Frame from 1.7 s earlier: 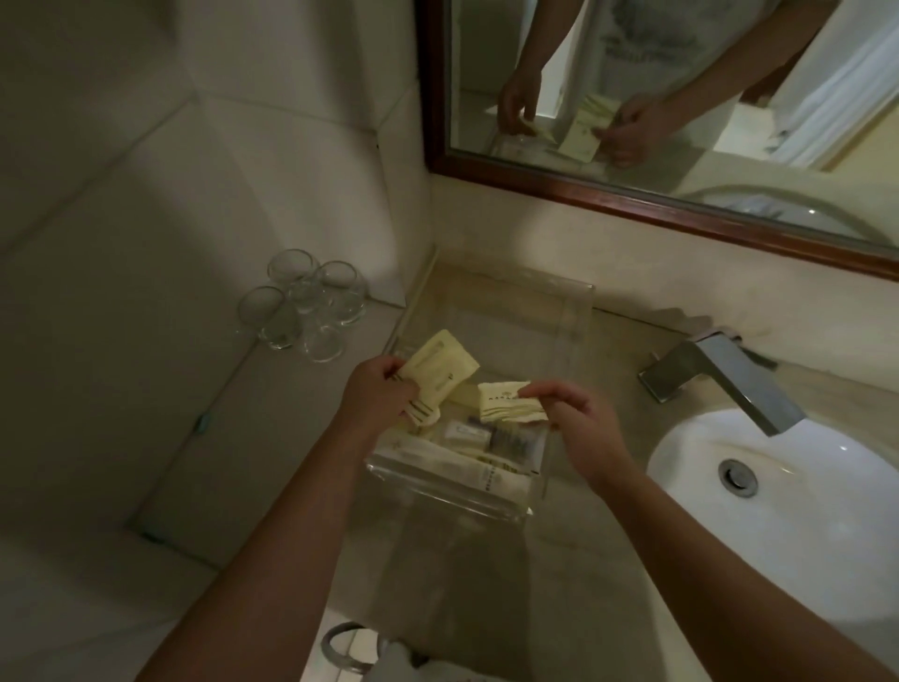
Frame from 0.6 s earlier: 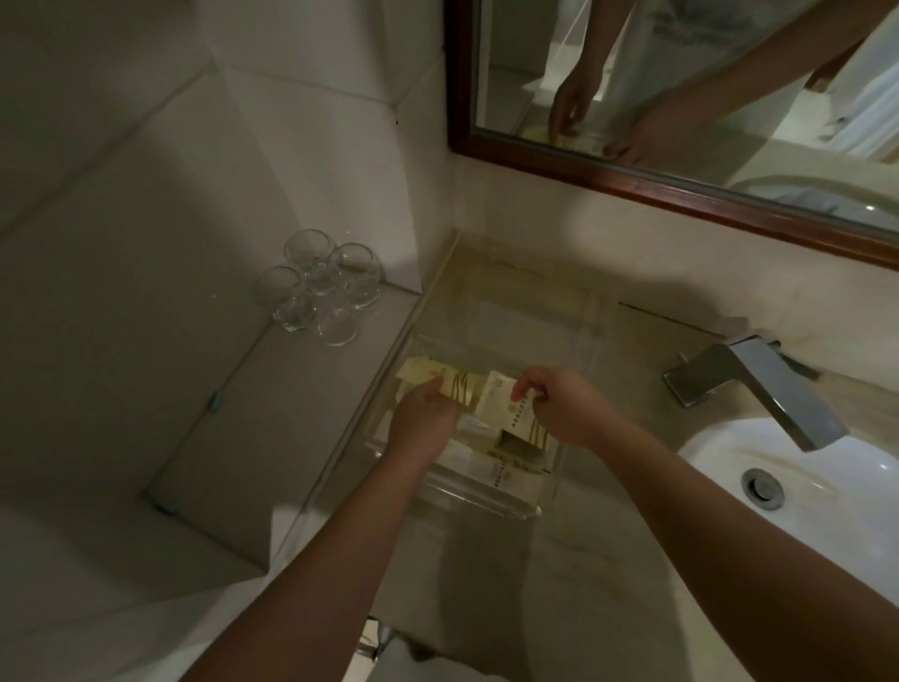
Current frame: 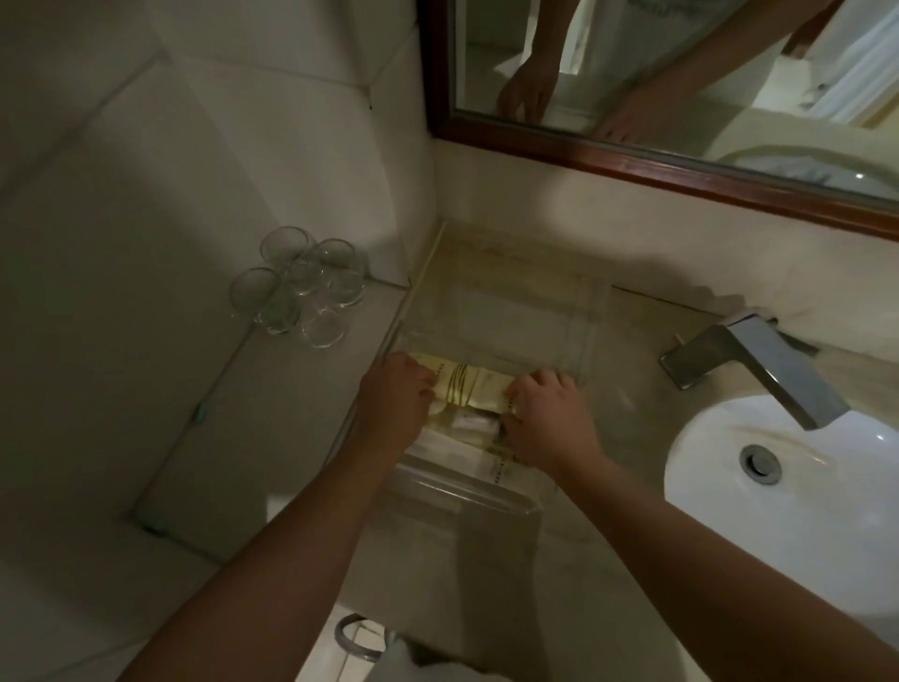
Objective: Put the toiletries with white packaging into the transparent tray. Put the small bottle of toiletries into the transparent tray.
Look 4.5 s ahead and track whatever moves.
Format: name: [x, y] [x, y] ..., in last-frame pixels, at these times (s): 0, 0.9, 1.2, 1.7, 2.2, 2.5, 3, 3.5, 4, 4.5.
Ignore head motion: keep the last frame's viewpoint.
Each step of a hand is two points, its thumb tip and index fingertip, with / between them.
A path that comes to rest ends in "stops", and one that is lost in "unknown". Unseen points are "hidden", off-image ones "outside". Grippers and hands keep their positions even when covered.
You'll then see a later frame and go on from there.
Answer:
yellow striped sachet: [490, 391] [490, 389] [505, 394] [516, 396] [528, 402] [520, 398] stops
left hand: [429, 390]/[433, 380] [449, 412]/[451, 379] [465, 418]/[469, 379] [507, 441]/[525, 399] [516, 430]/[522, 387] [510, 422]/[505, 378] [892, 583]/[896, 546] outside outside outside
right hand: [502, 412]/[508, 389] [499, 409]/[510, 389] [535, 416]/[543, 395] [568, 449]/[574, 422] [578, 459]/[585, 429] [561, 456]/[568, 429] outside outside outside outside

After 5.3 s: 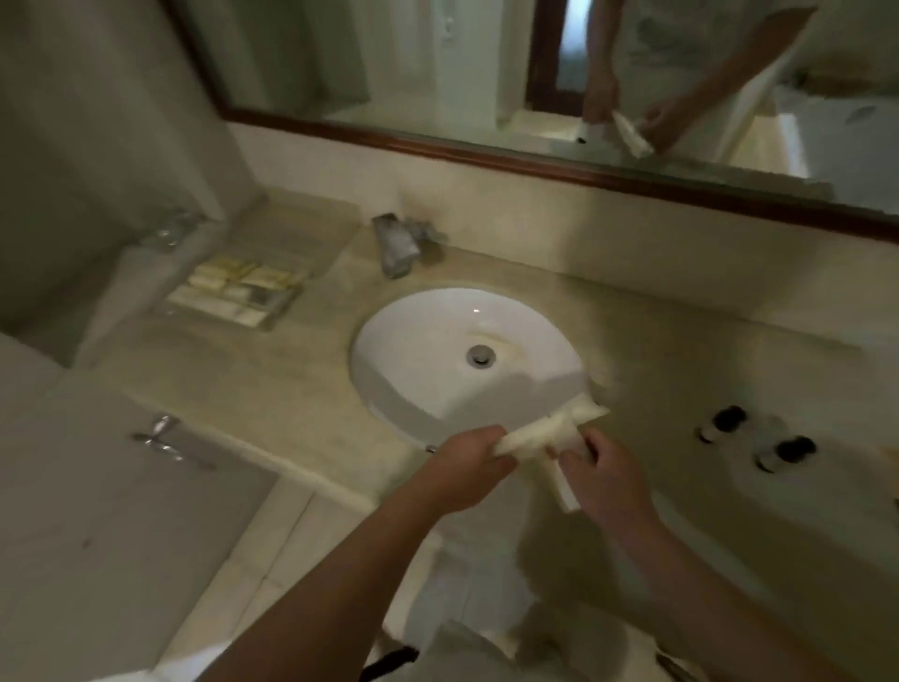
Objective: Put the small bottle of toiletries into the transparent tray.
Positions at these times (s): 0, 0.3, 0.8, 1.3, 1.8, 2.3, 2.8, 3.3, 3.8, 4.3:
long white toiletry packet: [545, 429] [314, 386] [194, 337] [186, 283] [171, 240] [171, 237] [169, 228] [123, 207] [136, 236] [136, 236]
small white packet with red mark: [565, 475] [350, 424] [285, 362] [294, 315] [277, 290] [292, 292] [294, 286] [249, 300] [283, 312] [276, 312]
left hand: [511, 454]/[503, 458] [286, 413]/[280, 432] [165, 355]/[177, 353] [152, 297]/[155, 295] [156, 272]/[173, 253] [168, 238]/[179, 255] [185, 264]/[190, 259] [202, 236]/[205, 237] [168, 265]/[163, 263] [188, 272]/[182, 269]
right hand: [555, 449]/[567, 460] [338, 414]/[337, 407] [247, 326]/[258, 339] [265, 285]/[274, 297] [258, 261]/[252, 256] [269, 259]/[278, 272] [268, 245]/[275, 254] [205, 259]/[222, 264] [250, 284]/[256, 288] [254, 294]/[263, 291]

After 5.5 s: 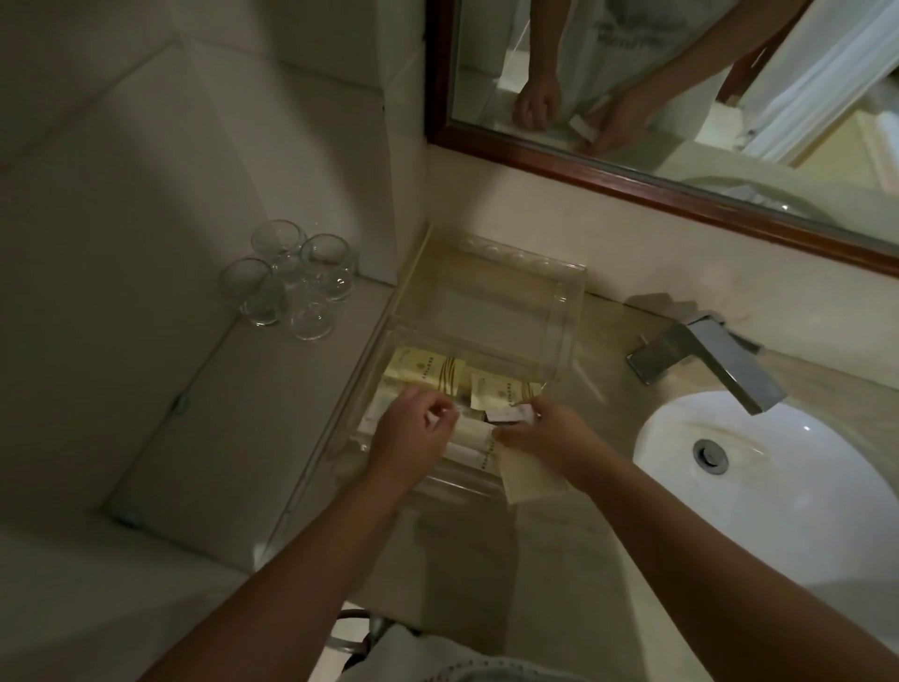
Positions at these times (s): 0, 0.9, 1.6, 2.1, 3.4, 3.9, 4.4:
small white packet with red mark: [524, 460] [470, 398] [417, 425] [447, 435] hidden hidden hidden
left hand: [455, 410]/[452, 408] [409, 398]/[417, 396] [357, 421]/[373, 409] [417, 458]/[442, 432] outside outside outside
right hand: [494, 429]/[511, 411] [489, 398]/[488, 397] [443, 415]/[437, 406] [467, 422]/[468, 402] outside outside outside

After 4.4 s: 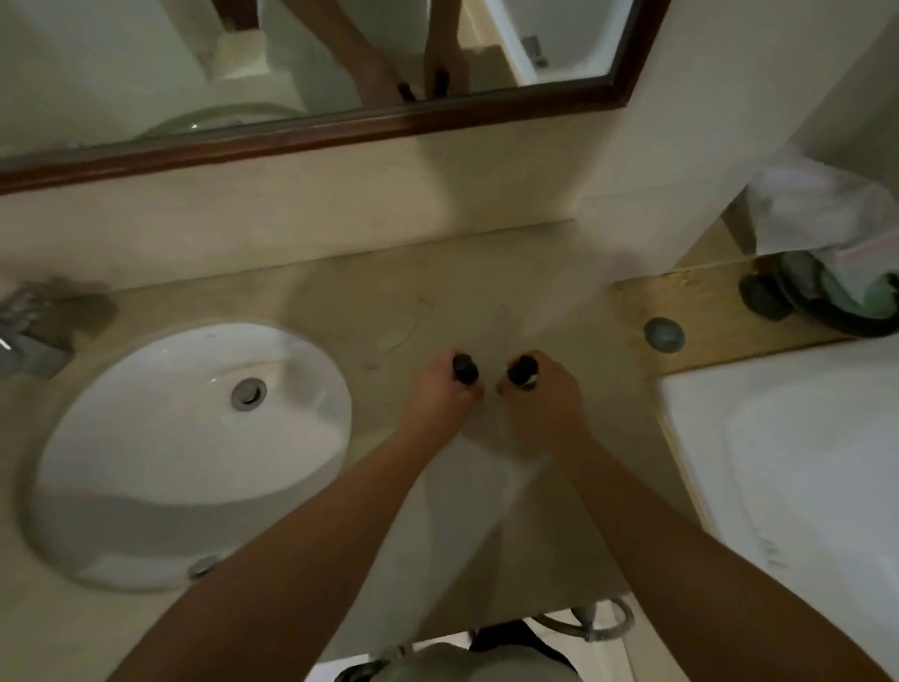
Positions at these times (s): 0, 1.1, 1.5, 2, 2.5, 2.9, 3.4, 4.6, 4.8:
small dark bottle with white label: [465, 371] outside outside outside outside outside outside outside outside
small dark bottle with white label: [523, 373] outside outside outside outside outside outside outside outside
left hand: [481, 386]/[470, 372] outside outside outside outside outside outside outside outside
right hand: [504, 382]/[512, 380] outside outside outside outside outside outside outside outside

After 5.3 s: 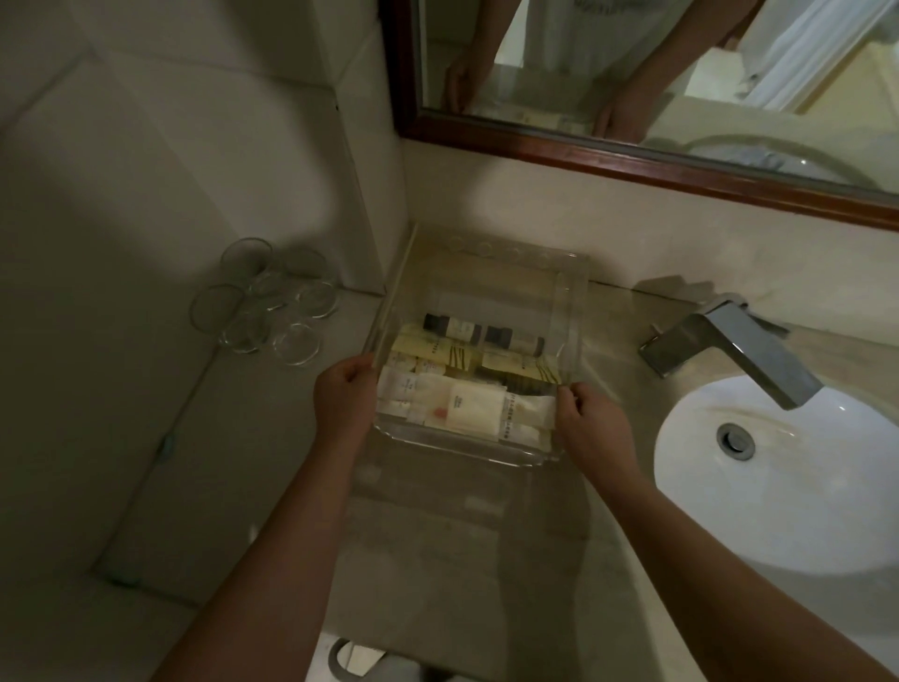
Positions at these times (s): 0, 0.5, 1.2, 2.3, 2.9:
transparent plastic tray: [468, 388] [471, 375] [478, 352] [484, 326] [489, 300]
left hand: [371, 366]/[381, 355] [403, 361]/[390, 334] [408, 344]/[383, 323] [440, 372]/[372, 313] [442, 346]/[382, 315]
right hand: [559, 387]/[553, 405] [545, 382]/[552, 386] [506, 364]/[582, 356] [507, 391]/[580, 332] [520, 359]/[580, 331]

